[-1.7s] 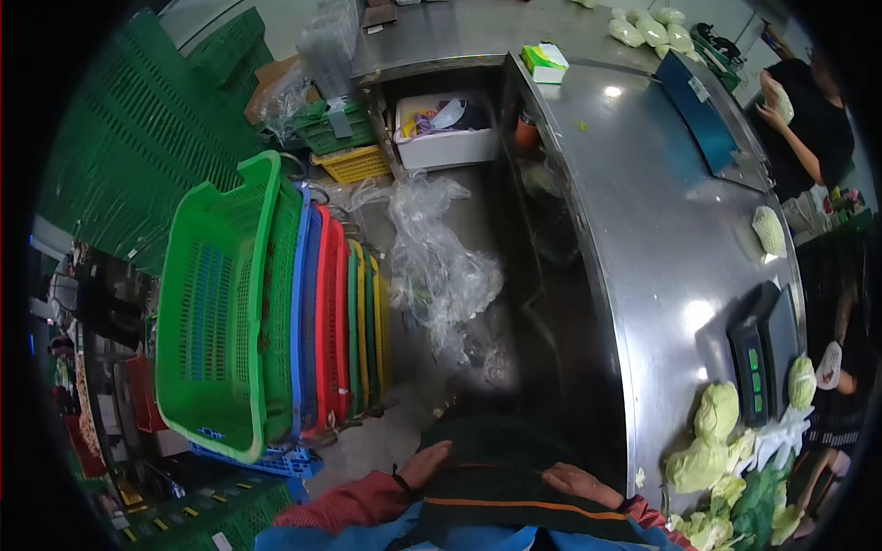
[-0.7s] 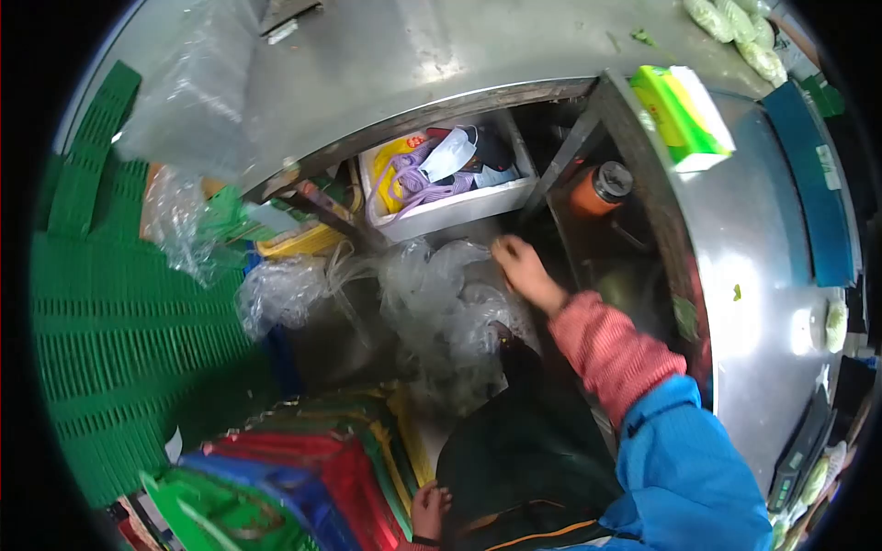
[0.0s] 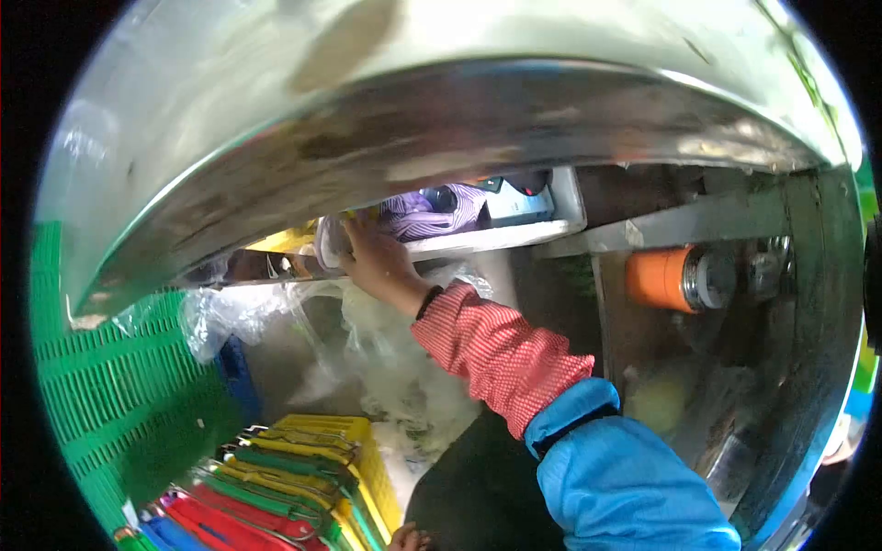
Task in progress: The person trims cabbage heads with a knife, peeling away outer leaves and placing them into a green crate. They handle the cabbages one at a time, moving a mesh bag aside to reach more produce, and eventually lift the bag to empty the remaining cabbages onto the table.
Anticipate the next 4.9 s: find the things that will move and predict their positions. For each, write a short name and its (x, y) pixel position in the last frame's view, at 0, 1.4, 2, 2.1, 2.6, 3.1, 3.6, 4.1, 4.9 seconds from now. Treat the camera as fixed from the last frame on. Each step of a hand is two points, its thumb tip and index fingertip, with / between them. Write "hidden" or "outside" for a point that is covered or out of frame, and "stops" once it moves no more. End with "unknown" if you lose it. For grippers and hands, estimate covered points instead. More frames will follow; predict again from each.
left hand: (416, 532)/(417, 524) outside outside outside unknown

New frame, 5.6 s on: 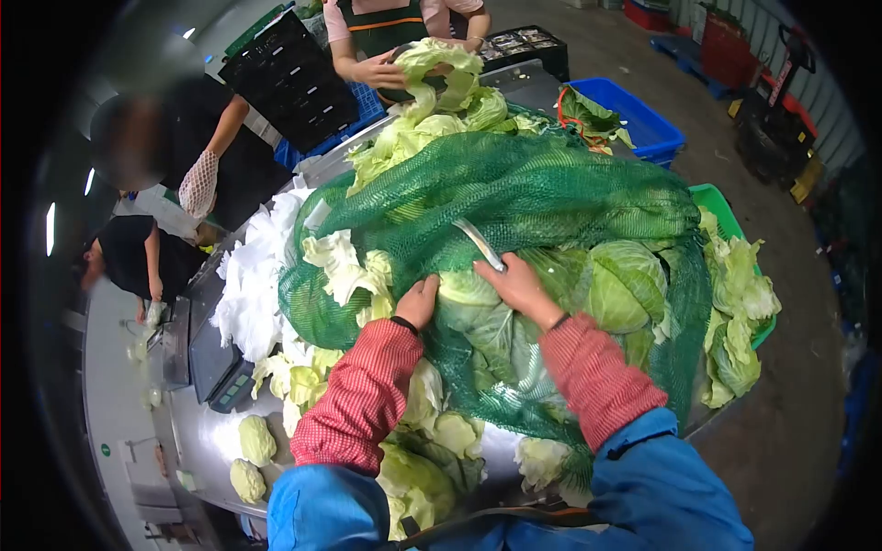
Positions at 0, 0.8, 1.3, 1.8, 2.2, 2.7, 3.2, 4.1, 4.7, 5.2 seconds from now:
curved knife: (484, 249) hidden hidden (399, 423) (423, 434) (404, 452) (384, 480) (306, 478) (307, 420) (301, 462)
green cabbage head: (473, 296) (415, 483) (355, 465) (369, 445) (376, 450) (372, 458) (378, 463) (338, 494) (334, 500) (290, 504)
curled green cabbage leaf: hidden hidden hidden hidden hidden hidden hidden hidden (261, 501) (290, 521)
left hand: (435, 276)/(433, 285) (372, 543)/(349, 458) (351, 460)/(330, 427) (377, 437)/(336, 411) (388, 453)/(341, 418) (361, 446)/(335, 419) (368, 453)/(342, 429) (335, 479)/(290, 438) (311, 502)/(319, 472) (282, 510)/(269, 476)
right hand: (477, 264)/(492, 271) (486, 475)/(460, 463) (403, 478)/(405, 465) (420, 446)/(420, 440) (441, 454)/(442, 440) (414, 469)/(407, 438) (405, 512)/(418, 496) (339, 493)/(342, 489) (318, 456)/(327, 445) (306, 504)/(313, 461)

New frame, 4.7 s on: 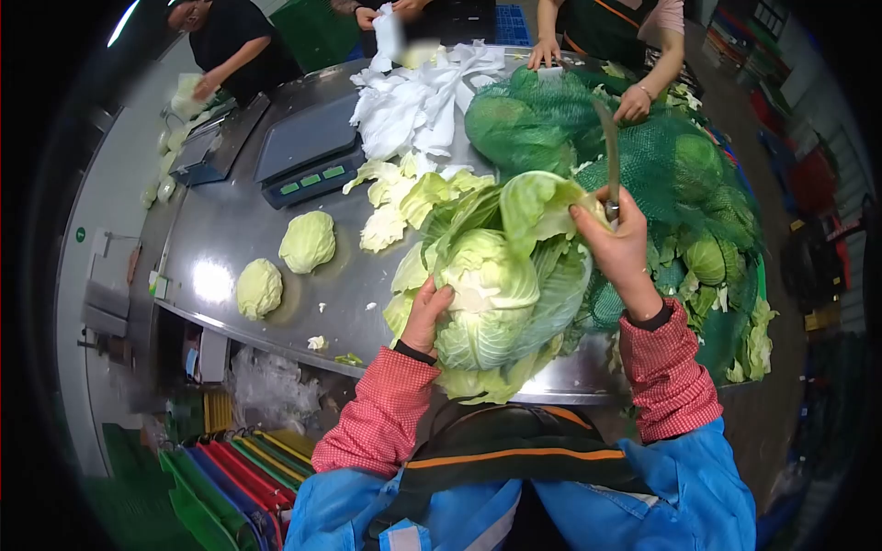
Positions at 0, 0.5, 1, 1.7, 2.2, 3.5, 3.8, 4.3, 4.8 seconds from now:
curved knife: (612, 168) (540, 212) (559, 255) (505, 285) hidden (510, 246) (554, 215) (561, 248) (526, 288)
green cabbage head: (489, 292) (485, 260) (480, 243) (476, 279) (473, 277) (479, 276) (483, 281) (521, 282) (494, 284)
curled green cabbage leaf: (540, 207) (591, 248) stops
left hand: (452, 289)/(460, 265) (456, 266)/(428, 234) (440, 264)/(453, 241) (468, 281)/(435, 272) (467, 276)/(431, 276) (477, 275)/(434, 272) (453, 284)/(446, 270) (456, 257)/(454, 241) (482, 292)/(456, 282)
right hand: (575, 210)/(590, 203) (518, 261)/(527, 225) (532, 268)/(558, 228) (533, 312)/(538, 310) (549, 281)/(553, 285) (519, 269)/(534, 266) (546, 261)/(559, 257) (565, 269)/(545, 264) (548, 306)/(558, 306)

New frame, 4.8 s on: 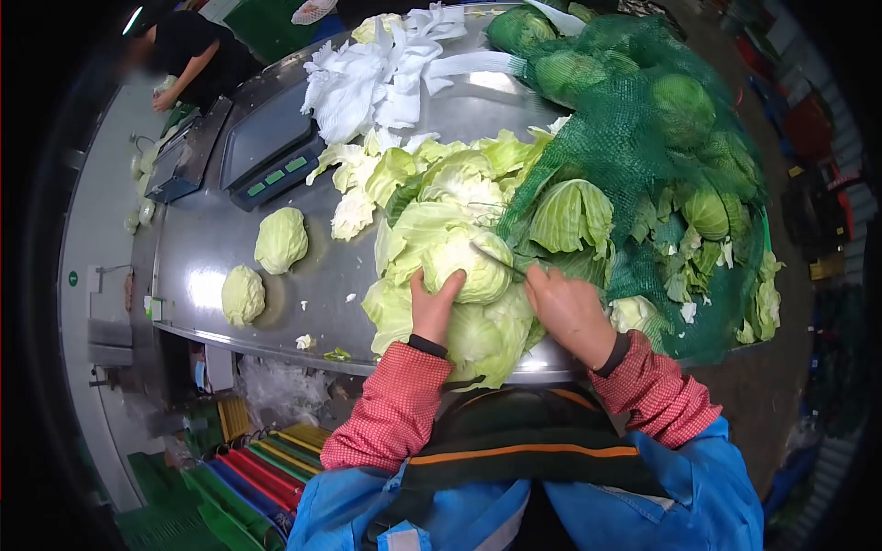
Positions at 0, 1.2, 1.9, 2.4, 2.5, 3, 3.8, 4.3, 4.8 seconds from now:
curved knife: (504, 264) (508, 222) (471, 215) (476, 212) (479, 208) (438, 219) (616, 221) (752, 230) (738, 214)
green cabbage head: (467, 264) (473, 266) (451, 252) (437, 251) (433, 252) (397, 264) (293, 273) stops
green mesh bag: (645, 142) (645, 142) (645, 142) (645, 142) (645, 142) (645, 142) (645, 142) (686, 127) (699, 145)
left hand: (457, 272)/(431, 263) (442, 285)/(437, 261) (395, 263)/(410, 237) (398, 271)/(403, 239) (390, 276)/(395, 238) (343, 279)/(377, 252) (403, 209)/(402, 177) (664, 103)/(651, 91) (726, 206)/(703, 181)
right hand: (531, 282)/(543, 281) (516, 234)/(529, 222) (460, 271)/(487, 217) (471, 274)/(487, 228) (475, 274)/(485, 227) (430, 262)/(445, 230) (592, 243)/(594, 236) (749, 226)/(741, 237) (731, 228)/(731, 219)

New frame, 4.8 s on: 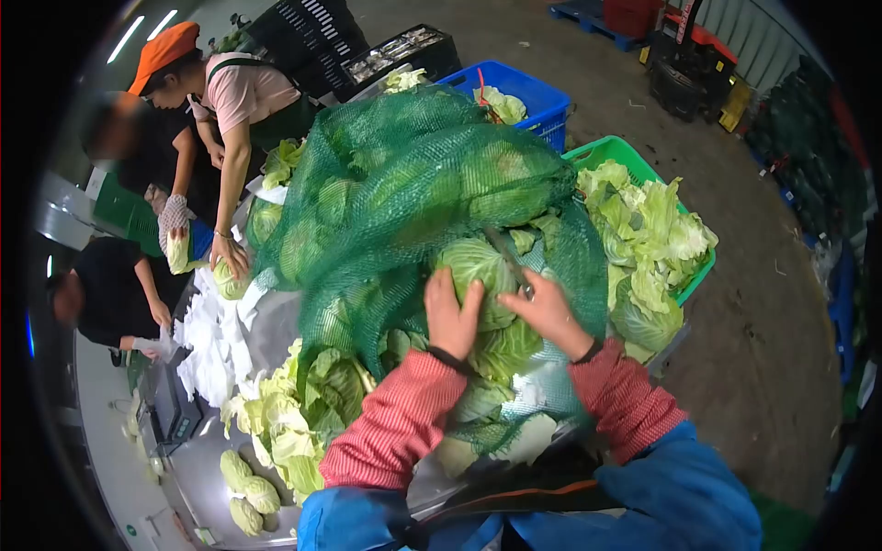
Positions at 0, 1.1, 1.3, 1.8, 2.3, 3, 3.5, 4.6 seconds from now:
curved knife: (511, 264) (553, 319) (547, 315) (562, 313) (579, 311) (518, 275) (661, 183) hidden
green cabbage head: (475, 282) (504, 332) (506, 330) (512, 318) (490, 343) (494, 360) (494, 361) (509, 362)
large outer cabbage leaves: hidden hidden hidden hidden hidden (494, 329) (593, 159) hidden
left hand: (476, 283)/(445, 268) (491, 307)/(456, 298) (499, 302)/(462, 299) (520, 299)/(468, 285) (477, 333)/(450, 315) (511, 383)/(498, 350) (390, 294)/(392, 289) (484, 361)/(457, 352)
right hand: (501, 300)/(511, 272) (572, 343)/(570, 327) (569, 337)/(571, 328) (567, 322)/(565, 317) (591, 344)/(591, 323) (522, 305)/(533, 292) (645, 214)/(660, 193) (584, 290)/(591, 280)

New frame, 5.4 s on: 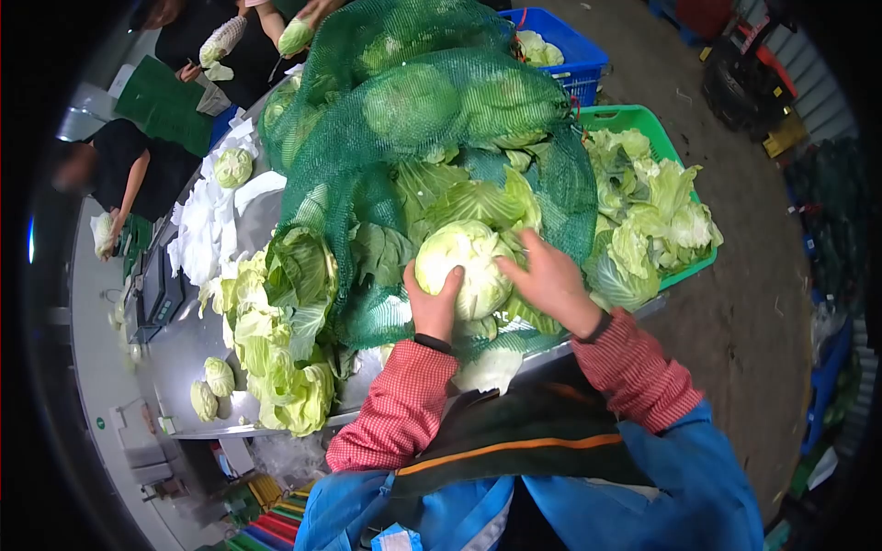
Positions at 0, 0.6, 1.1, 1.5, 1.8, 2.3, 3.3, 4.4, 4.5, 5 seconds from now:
curved knife: (513, 245) (532, 193) (499, 183) (551, 223) (518, 229) (524, 207) (530, 242) (550, 209) (534, 208) (504, 266)
green cabbage head: (464, 270) (432, 249) (473, 284) (469, 272) (483, 271) (466, 265) (476, 275) (477, 270) (488, 260) (476, 280)
left hand: (458, 269)/(416, 260) (398, 269)/(414, 246) (441, 280)/(431, 252) (450, 277)/(424, 257) (459, 288)/(425, 247) (389, 299)/(406, 254) (467, 271)/(433, 258) (402, 250)/(438, 238) (398, 240)/(432, 225) (474, 282)/(428, 254)
right hand: (507, 256)/(523, 239) (526, 226)/(544, 207) (509, 211)/(511, 213) (555, 259)/(565, 257) (522, 248)/(532, 225) (525, 241)/(515, 239) (532, 268)/(542, 260) (554, 226)/(539, 217) (539, 231)/(524, 224) (535, 283)/(541, 277)

